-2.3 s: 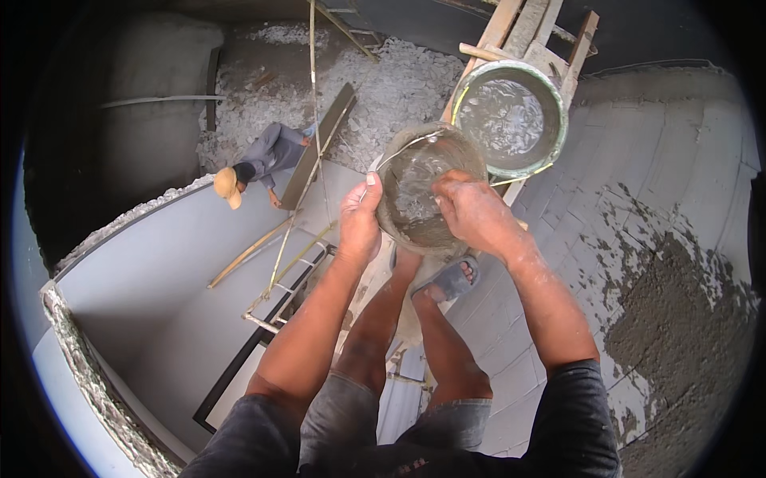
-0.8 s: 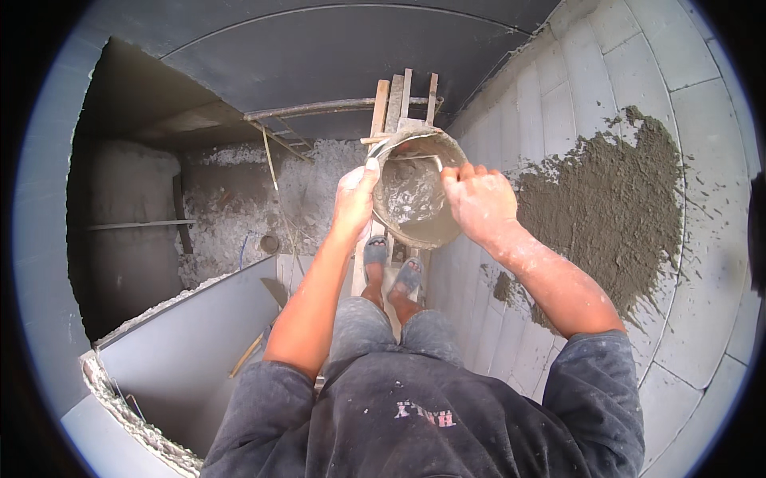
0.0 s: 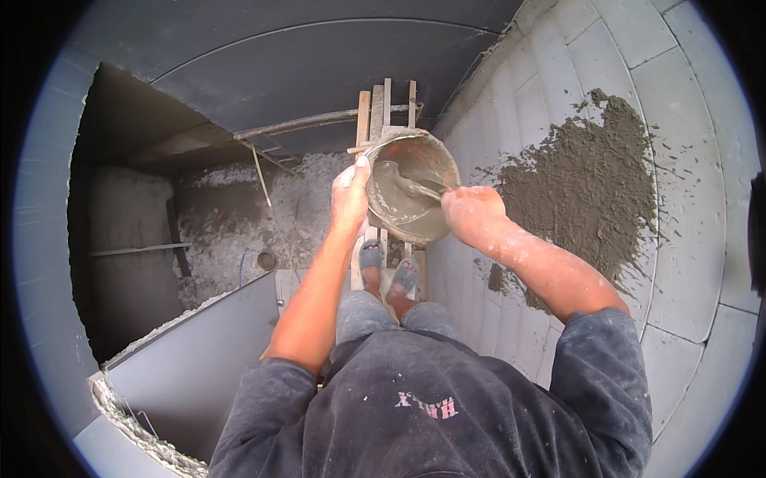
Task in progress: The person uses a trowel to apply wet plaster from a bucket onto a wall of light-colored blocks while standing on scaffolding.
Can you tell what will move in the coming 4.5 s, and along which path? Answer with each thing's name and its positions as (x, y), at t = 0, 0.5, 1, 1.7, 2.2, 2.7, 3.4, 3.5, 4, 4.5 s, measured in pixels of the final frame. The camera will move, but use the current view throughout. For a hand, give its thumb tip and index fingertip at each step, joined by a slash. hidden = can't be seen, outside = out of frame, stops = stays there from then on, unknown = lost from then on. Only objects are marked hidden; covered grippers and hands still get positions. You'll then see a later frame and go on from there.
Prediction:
pointed trowel with wooden handle: (413, 185) (435, 183) (429, 186) (437, 179) (442, 190) (448, 197) (463, 204) (462, 183) (470, 180) (394, 147)
plaster-coated bucket with wire handle: (410, 186) (422, 186) (419, 182) (425, 175) (431, 181) (432, 181) (439, 181) (441, 179) (448, 164) (374, 137)
left hand: (364, 162)/(379, 166) (375, 158)/(388, 160) (368, 157)/(386, 161) (380, 151)/(397, 155) (385, 159)/(394, 158) (384, 156)/(399, 160) (391, 153)/(403, 154) (392, 151)/(404, 150) (421, 120)/(431, 120) (292, 138)/(314, 129)
right hand: (461, 217)/(459, 212) (476, 204)/(476, 200) (476, 208)/(478, 206) (480, 207)/(478, 200) (481, 211)/(481, 207) (476, 206)/(474, 206) (486, 217)/(488, 212) (492, 196)/(496, 193) (508, 181)/(515, 178) (459, 178)/(464, 172)

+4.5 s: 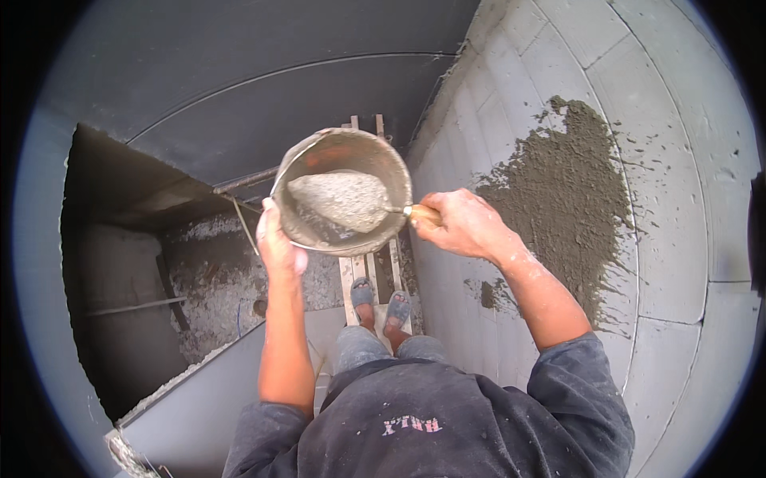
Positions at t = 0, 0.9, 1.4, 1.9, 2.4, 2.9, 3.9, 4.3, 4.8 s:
pointed trowel with wooden handle: (359, 202) (490, 159) (407, 218) (423, 185) (451, 177) (390, 210) (437, 164) (393, 201) (462, 199)
plaster-coated bucket with wire handle: (341, 191) (382, 196) (388, 191) (320, 201) (374, 200) (375, 188) (383, 188) (388, 177) (359, 201)
left hand: (266, 204)/(284, 191) (329, 179)/(346, 181) (339, 166)/(354, 170) (264, 206)/(278, 199) (331, 185)/(343, 189) (327, 167)/(340, 170) (349, 166)/(358, 166) (351, 152)/(362, 158) (316, 195)/(327, 195)
right hand: (424, 223)/(430, 214) (539, 190)/(548, 183) (443, 228)/(443, 214) (453, 211)/(454, 211) (499, 196)/(504, 189) (426, 222)/(423, 209) (478, 179)/(482, 172) (431, 213)/(429, 201) (476, 220)/(475, 221)

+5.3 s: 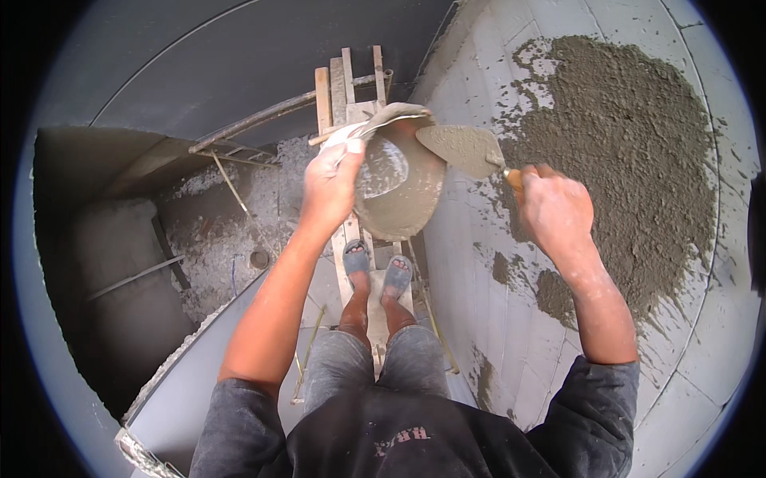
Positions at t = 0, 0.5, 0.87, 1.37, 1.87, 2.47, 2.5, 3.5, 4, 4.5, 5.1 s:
pointed trowel with wooden handle: (472, 152) (361, 180) (463, 143) (443, 142) (358, 175) (538, 114) (546, 106) (425, 135) (332, 183) (582, 72) (407, 102)
plaster-coated bucket with wire handle: (395, 171) (353, 155) (308, 174) (375, 161) (359, 154) (310, 194) (310, 195) (384, 141) (312, 162) (277, 213) (354, 139)
left hand: (358, 145)/(365, 144) (276, 134)/(297, 136) (248, 177)/(265, 170) (330, 137)/(339, 137) (300, 130)/(315, 130) (256, 194)/(270, 191) (257, 194)/(272, 192) (392, 100)/(393, 99) (236, 162)/(254, 160) (218, 224)/(233, 217) (301, 104)/(315, 91)
right hand: (526, 192)/(531, 186) (416, 208)/(417, 188) (493, 169)/(491, 169) (502, 169)/(508, 164) (408, 200)/(408, 182) (541, 151)/(540, 155) (557, 146)/(556, 151) (454, 153)/(458, 142) (390, 213)/(387, 196) (589, 106)/(589, 111) (455, 171)/(458, 148)

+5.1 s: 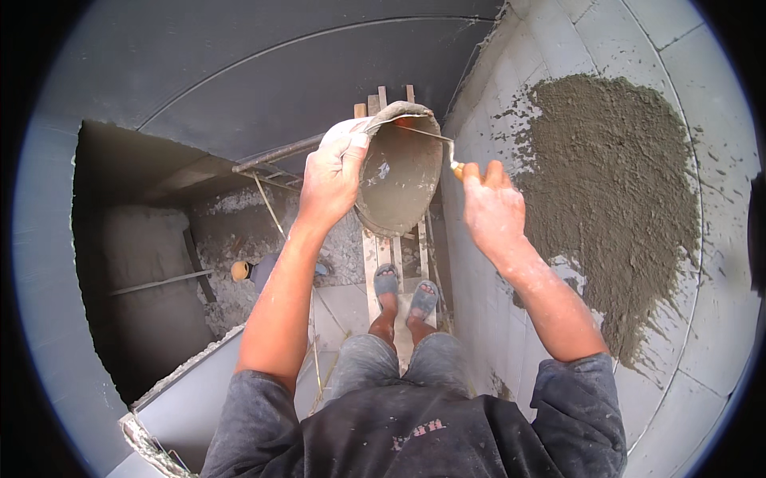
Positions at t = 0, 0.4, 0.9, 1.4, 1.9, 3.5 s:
pointed trowel with wooden handle: (437, 141) (452, 155) (418, 192) (330, 236) (688, 85) (541, 284)
plaster-coated bucket with wire handle: (395, 168) (405, 155) (416, 152) (280, 217) (257, 296) (334, 268)
left hand: (364, 139)/(372, 130) (381, 105)/(390, 99) (414, 97)/(427, 95) (200, 240)/(215, 232) (203, 318)/(217, 310) (321, 345)/(297, 320)
right hand: (473, 194)/(475, 177) (482, 192)/(486, 179) (464, 214)/(468, 210) (414, 272)/(413, 257) (703, 141)/(695, 135) (526, 333)/(536, 327)

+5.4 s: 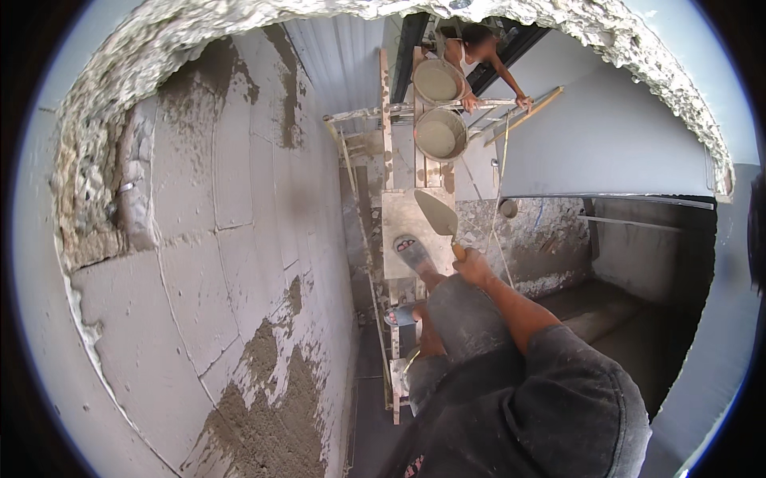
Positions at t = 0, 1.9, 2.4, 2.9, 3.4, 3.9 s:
pointed trowel with wooden handle: (440, 219) (454, 216) (441, 217) (447, 208) (455, 209) (458, 206)
plaster-coated bucket with wire handle: (440, 135) (440, 135) (440, 135) (440, 135) (436, 204) (435, 205)
right hand: (455, 264)/(463, 259) (462, 243)/(469, 245) (453, 237)/(457, 238) (456, 234)/(458, 234) (466, 234)/(471, 232) (468, 230)/(474, 228)

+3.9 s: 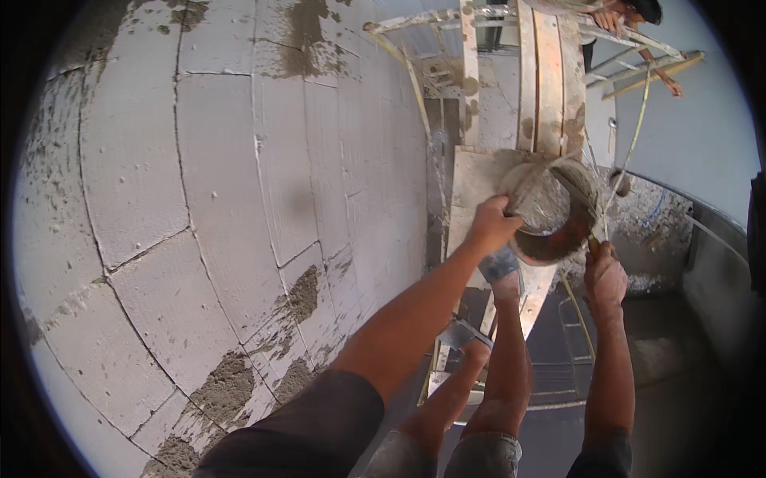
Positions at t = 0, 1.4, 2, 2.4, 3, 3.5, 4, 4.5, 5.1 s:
pointed trowel with wooden handle: (583, 203) (473, 231) (540, 228) hidden outside outside outside hidden outside
plaster-coated bucket with wire handle: (548, 209) (412, 244) (304, 317) (270, 452) outside hidden outside outside outside
left hand: (518, 215)/(512, 206) (377, 259)/(380, 258) (312, 325)/(317, 329) (285, 460)/(285, 457) outside outside outside/(225, 473) outside outside
right hand: (590, 253)/(600, 250) (499, 323)/(508, 333) (562, 391)/(521, 367) unknown

